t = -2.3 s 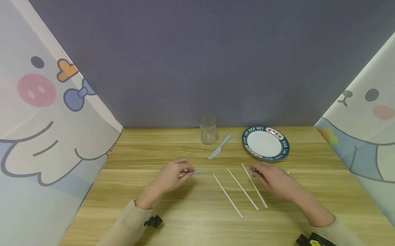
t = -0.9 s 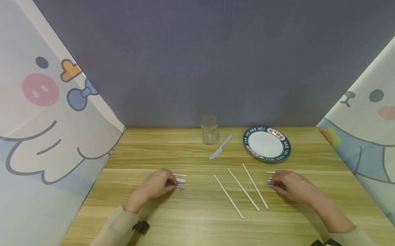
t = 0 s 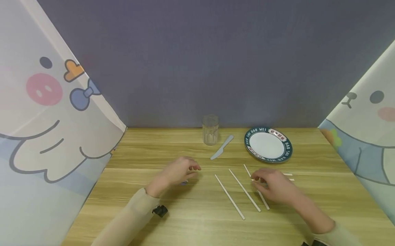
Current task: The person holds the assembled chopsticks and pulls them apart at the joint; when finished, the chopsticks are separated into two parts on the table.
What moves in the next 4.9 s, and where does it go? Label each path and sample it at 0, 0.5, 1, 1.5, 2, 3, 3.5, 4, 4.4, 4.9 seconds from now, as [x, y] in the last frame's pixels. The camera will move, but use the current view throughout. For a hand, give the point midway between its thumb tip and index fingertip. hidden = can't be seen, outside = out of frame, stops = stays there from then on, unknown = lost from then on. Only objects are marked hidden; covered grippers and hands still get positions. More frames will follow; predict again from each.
white chopstick tip half: [223, 186] [223, 186] [223, 187] [218, 188] [215, 177] stops
white chopstick handle half: [237, 208] [237, 208] [238, 210] [235, 200] [236, 177] stops
left hand: [198, 176] [214, 183] [220, 186] [218, 190] [218, 181] [222, 180] stops
right hand: [255, 185] [237, 192] [230, 202] [232, 203] [234, 182] [225, 182] [225, 181] [225, 181] stops

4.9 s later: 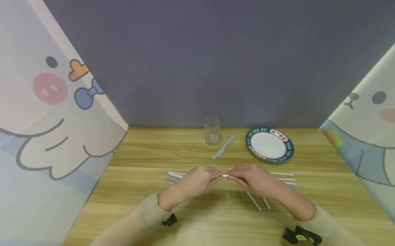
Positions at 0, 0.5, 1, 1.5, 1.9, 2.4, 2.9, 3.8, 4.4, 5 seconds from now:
white chopstick tip half: [215, 176] [216, 175] [187, 168] [172, 180] [170, 186] [169, 185] [161, 188] stops
white chopstick handle half: [236, 176] [236, 176] [271, 164] [278, 179] [280, 187] [280, 190] [285, 194] [285, 194] [285, 194] hidden
white chopstick tip half: [237, 177] [237, 177] [237, 177] [237, 177] [237, 177] [237, 177] [237, 177] [237, 177] [237, 184] [229, 169]
white chopstick handle half: [254, 202] [254, 202] [254, 202] [254, 202] [254, 202] [254, 202] [254, 202] [254, 202] [253, 203] [250, 172]
left hand: [223, 182] [221, 179] [191, 173] [173, 189] [171, 196] [171, 193] [179, 190] [233, 178] [238, 187] [234, 174]
right hand: [229, 182] [232, 179] [268, 169] [281, 186] [282, 195] [282, 196] [278, 192] [248, 193] [248, 202] [245, 175]

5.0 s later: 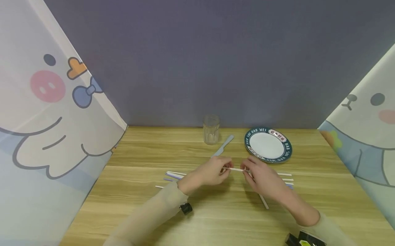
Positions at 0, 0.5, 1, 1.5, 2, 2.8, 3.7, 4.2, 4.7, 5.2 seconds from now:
white chopstick tip half: [228, 168] [221, 167] [219, 169] [218, 169] [217, 169] [216, 170] [212, 166] [175, 169] [167, 189] [165, 193]
white chopstick handle half: [249, 172] [241, 170] [240, 170] [239, 170] [238, 171] [236, 170] [243, 164] [278, 165] [281, 188] [280, 194]
left hand: [233, 173] [228, 173] [226, 175] [225, 175] [225, 176] [223, 176] [212, 172] [178, 175] [169, 195] [167, 199]
right hand: [244, 175] [236, 176] [237, 178] [238, 178] [237, 178] [236, 179] [244, 171] [279, 169] [284, 194] [282, 201]

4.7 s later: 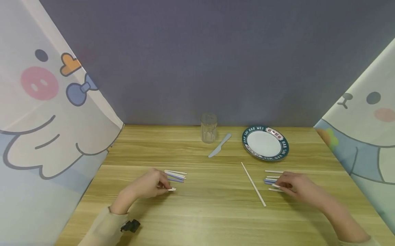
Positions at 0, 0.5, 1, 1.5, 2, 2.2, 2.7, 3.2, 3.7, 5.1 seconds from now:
white chopstick handle half: [281, 188] [281, 194] [289, 196] stops
white chopstick tip half: [248, 173] [248, 173] [248, 173] [248, 173] [248, 173] [248, 175] [239, 172] [226, 166] [218, 167] [212, 165]
white chopstick handle half: [259, 195] [259, 195] [259, 195] [259, 195] [259, 195] [259, 197] [257, 181] [245, 170] [238, 169] [246, 163]
left hand: [167, 195] [165, 198] [179, 188] [217, 168] [248, 172] [251, 176] [244, 177] [233, 172] [226, 173] [215, 170]
right hand: [281, 192] [279, 199] [274, 191] [260, 185] [255, 191] [255, 193] [255, 185] [240, 174] [235, 175] [247, 170]

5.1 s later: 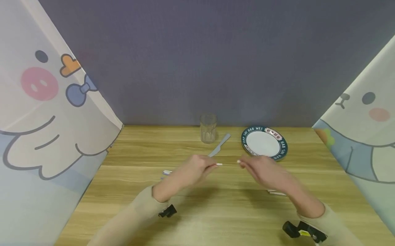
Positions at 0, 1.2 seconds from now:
white chopstick tip half: [212, 165] [164, 191]
white chopstick handle half: [246, 163] [281, 191]
left hand: [215, 170] [164, 196]
right hand: [246, 170] [281, 196]

